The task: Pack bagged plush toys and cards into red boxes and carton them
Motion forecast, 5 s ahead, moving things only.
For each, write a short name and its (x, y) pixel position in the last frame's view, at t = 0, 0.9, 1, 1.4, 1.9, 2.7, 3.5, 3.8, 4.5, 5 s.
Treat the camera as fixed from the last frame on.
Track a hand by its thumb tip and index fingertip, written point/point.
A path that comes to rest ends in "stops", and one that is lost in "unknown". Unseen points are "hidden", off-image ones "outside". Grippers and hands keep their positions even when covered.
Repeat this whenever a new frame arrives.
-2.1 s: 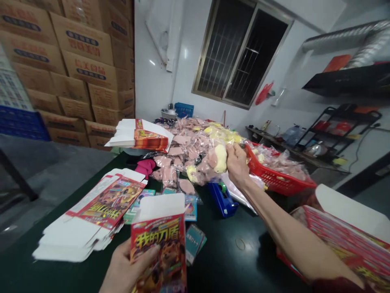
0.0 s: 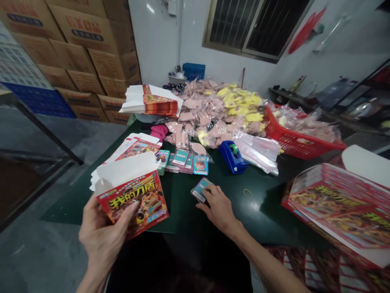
red printed toy box: (134, 202) (131, 206) (130, 207) (127, 208) (125, 210) (171, 207) (182, 219) (181, 224) (178, 217) (179, 192)
blue and orange picture cards: (201, 190) (205, 199) (206, 199) (201, 165) (200, 165) (231, 151) (191, 177) (192, 180) (187, 173) (184, 170)
left hand: (138, 201)/(109, 185) (133, 203)/(112, 190) (132, 205)/(111, 190) (129, 206)/(109, 192) (127, 208)/(110, 198) (168, 205)/(157, 186) (176, 221)/(163, 186) (176, 225)/(163, 186) (180, 220)/(165, 188) (169, 194)/(158, 179)
right hand: (199, 199)/(201, 192) (209, 204)/(206, 207) (212, 197)/(206, 196) (198, 174)/(198, 169) (198, 172)/(197, 173) (238, 143)/(242, 149) (213, 171)/(204, 161) (210, 176)/(211, 159) (188, 207)/(184, 201) (192, 182)/(201, 164)

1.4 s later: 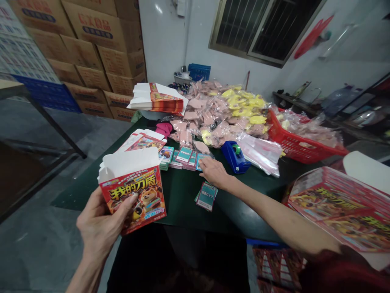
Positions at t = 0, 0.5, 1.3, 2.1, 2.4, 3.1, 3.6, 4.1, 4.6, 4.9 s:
red printed toy box: (134, 198) (132, 200) (176, 199) (186, 210) (185, 214) (184, 207) (184, 185) (187, 190) stops
blue and orange picture cards: (204, 163) (203, 163) (236, 148) (199, 167) (199, 172) (192, 167) (189, 165) hidden hidden hidden
left hand: (136, 195)/(118, 182) (134, 198)/(119, 188) (173, 197)/(163, 179) (181, 211)/(169, 179) (181, 215)/(169, 179) (185, 211)/(171, 180) (174, 187)/(165, 172) (170, 174)/(165, 164) (169, 180)/(174, 179) (183, 184)/(180, 176)
right hand: (201, 172)/(201, 167) (201, 169)/(200, 171) (243, 140)/(246, 146) (220, 164)/(213, 152) (216, 169)/(219, 152) (194, 196)/(190, 192) (197, 176)/(206, 160) (211, 180)/(207, 173) (208, 192)/(205, 179) (206, 185)/(204, 173)

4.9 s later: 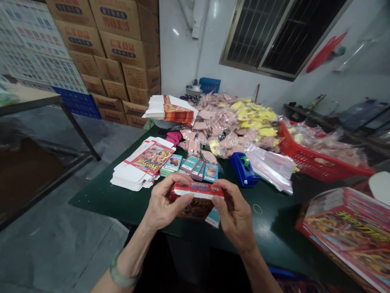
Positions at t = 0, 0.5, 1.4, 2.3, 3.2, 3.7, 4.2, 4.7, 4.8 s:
red printed toy box: (195, 199) (190, 197) (193, 192) (193, 193) (193, 197) (198, 200) outside outside outside
left hand: (191, 194)/(189, 185) (182, 190)/(182, 185) (190, 193)/(192, 189) (190, 196)/(185, 189) (191, 199)/(193, 188) (199, 193)/(200, 185) outside outside outside
right hand: (214, 197)/(212, 184) (212, 195)/(205, 187) (263, 170)/(261, 172) (254, 177)/(253, 177) (200, 193)/(201, 210) (203, 213)/(206, 220) outside outside outside

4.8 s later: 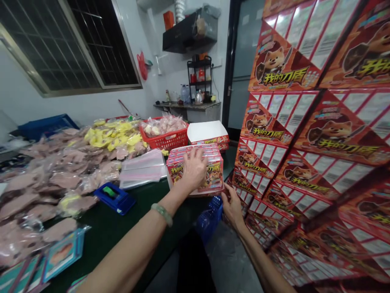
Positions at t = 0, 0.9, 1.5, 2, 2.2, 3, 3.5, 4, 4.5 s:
red printed toy box: (186, 175) hidden hidden (108, 245) stops
left hand: (205, 167)/(208, 161) outside unknown
right hand: (222, 192)/(223, 182) outside unknown

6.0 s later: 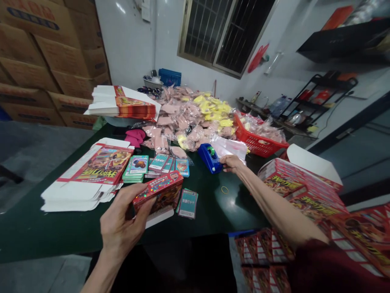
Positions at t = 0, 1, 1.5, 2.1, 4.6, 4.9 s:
red printed toy box: (158, 195) (161, 198) (161, 202) (163, 194) (170, 203) (166, 214)
bagged pink and yellow plush toy: hidden hidden hidden hidden (211, 131) (199, 159)
left hand: (150, 199)/(146, 185) (153, 202)/(149, 191) (156, 208)/(156, 195) (152, 207)/(168, 190) (171, 206)/(165, 200) (166, 215)/(160, 205)
right hand: (220, 155)/(220, 157) (190, 196)/(189, 205) (167, 203)/(169, 217) (163, 198)/(164, 210) (216, 132)/(216, 129) (205, 158)/(197, 147)

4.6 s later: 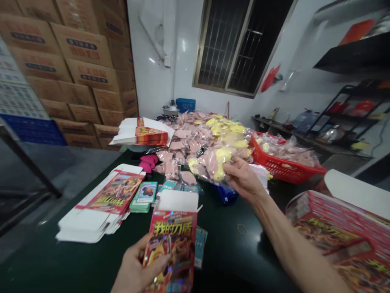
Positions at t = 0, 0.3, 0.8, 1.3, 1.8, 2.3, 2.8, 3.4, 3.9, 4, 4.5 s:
red printed toy box: (172, 248) (164, 265) (178, 267) (170, 263) (178, 263) (153, 266) (140, 255) (129, 258) (131, 258) (132, 259) (137, 259)
bagged pink and yellow plush toy: (218, 162) (201, 198) (215, 231) (169, 235) (187, 241) hidden hidden hidden hidden hidden hidden
teal picture card: (200, 247) (200, 247) (200, 247) (200, 247) (200, 247) (200, 247) (200, 247) (199, 245) (196, 204) (192, 200) (192, 200)
left hand: (171, 255)/(168, 242) (163, 268)/(160, 249) (170, 290)/(169, 264) (162, 285)/(161, 261) outside/(167, 265) (167, 276)/(160, 248) (133, 257)/(118, 246) (120, 259)/(96, 245) (123, 259)/(100, 244) (123, 260)/(102, 245) (129, 260)/(112, 245)
right hand: (222, 164)/(223, 159) (208, 199)/(200, 184) (208, 222)/(208, 228) (177, 246)/(170, 213) (199, 232)/(181, 241) outside/(149, 270) (200, 239)/(198, 230) (202, 263)/(189, 254) (198, 209)/(196, 210) (192, 206)/(190, 207) (190, 211)/(191, 208)

